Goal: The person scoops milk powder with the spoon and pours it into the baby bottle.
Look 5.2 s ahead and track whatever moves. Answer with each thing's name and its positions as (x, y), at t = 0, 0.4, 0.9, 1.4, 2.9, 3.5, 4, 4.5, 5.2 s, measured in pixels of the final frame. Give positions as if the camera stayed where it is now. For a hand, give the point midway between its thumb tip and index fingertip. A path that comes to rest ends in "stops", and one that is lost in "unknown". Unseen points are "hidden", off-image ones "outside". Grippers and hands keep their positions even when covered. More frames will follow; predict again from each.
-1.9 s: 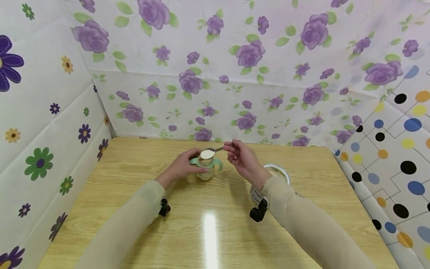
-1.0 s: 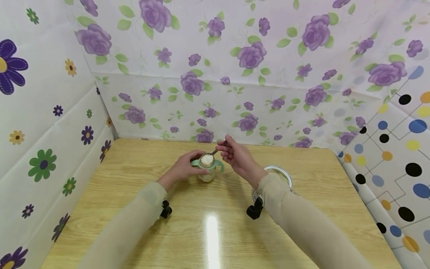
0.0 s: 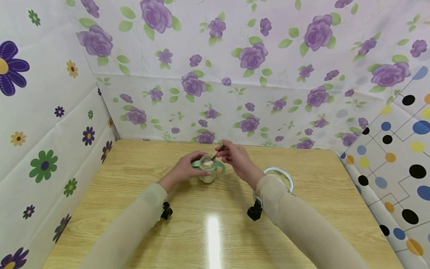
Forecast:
dark brown spoon: (216, 155) (217, 156) (216, 156) (216, 155) (289, 155) (288, 174) (286, 175) stops
left hand: (208, 163) (208, 163) (208, 163) (208, 163) (208, 163) (208, 164) (208, 160) (229, 147) (265, 173)
right hand: (217, 145) (217, 148) (217, 149) (216, 147) (298, 144) (294, 164) (291, 165) stops

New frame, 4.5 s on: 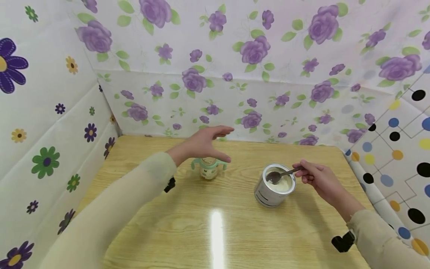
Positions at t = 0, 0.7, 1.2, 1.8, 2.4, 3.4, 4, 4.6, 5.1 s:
left hand: (230, 144) (266, 170) (269, 180) stops
right hand: (292, 163) (293, 164) (293, 165) (291, 163) (289, 177) (293, 173) (299, 171) stops

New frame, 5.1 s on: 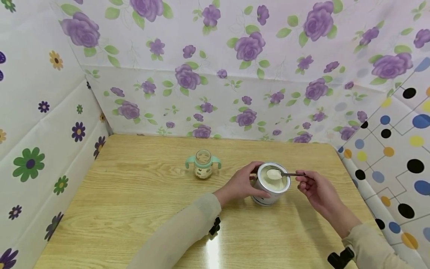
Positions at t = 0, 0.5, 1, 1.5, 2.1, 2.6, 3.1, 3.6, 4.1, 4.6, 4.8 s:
dark brown spoon: (288, 174) (287, 174) (287, 175) (287, 175) (287, 175) (287, 176) (287, 176) (288, 175) (286, 153) (248, 129) (233, 130)
left hand: (264, 178) (264, 178) (264, 179) (260, 172) (219, 145) (204, 151) (205, 159) stops
right hand: (296, 170) (297, 169) (296, 169) (297, 169) (297, 169) (297, 170) (296, 169) (298, 169) (296, 147) (259, 124) (245, 124)

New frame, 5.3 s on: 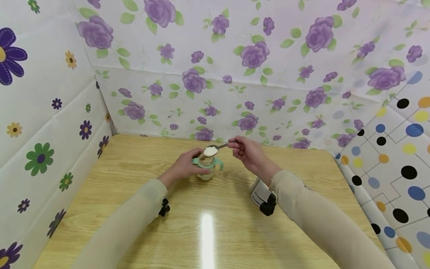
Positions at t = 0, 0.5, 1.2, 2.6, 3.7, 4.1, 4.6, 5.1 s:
right hand: (230, 138) (224, 141) (220, 140) (217, 144) (215, 147) (213, 142) (215, 142) (217, 139)

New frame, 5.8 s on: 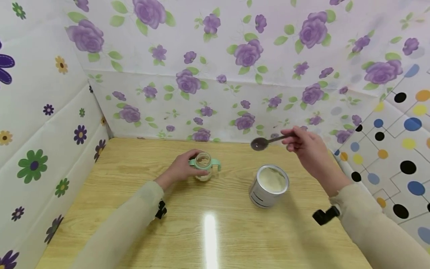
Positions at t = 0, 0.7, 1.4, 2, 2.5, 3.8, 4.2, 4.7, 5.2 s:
dark brown spoon: (274, 140) (282, 175) (281, 176) (283, 176) (283, 173) (283, 183) (283, 178) (283, 178) (285, 172)
left hand: (205, 163) (205, 163) (222, 149) (259, 175) (264, 180) stops
right hand: (282, 131) (287, 166) (286, 168) (286, 168) (283, 170) (287, 174) (291, 172) (293, 171) (294, 168)

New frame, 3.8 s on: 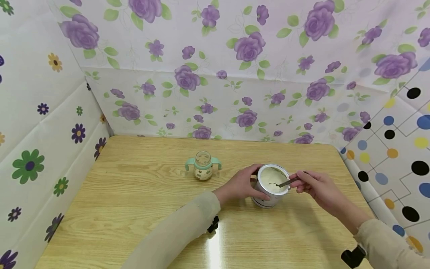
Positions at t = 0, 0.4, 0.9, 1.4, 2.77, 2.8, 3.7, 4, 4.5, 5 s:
dark brown spoon: (285, 183) (285, 179) (286, 178) (287, 172) (288, 176) stops
left hand: (265, 181) (265, 181) (265, 181) (265, 181) (265, 182) (265, 182) (265, 180) (259, 171) (218, 149) (204, 154)
right hand: (289, 174) (293, 173) (296, 171) stops

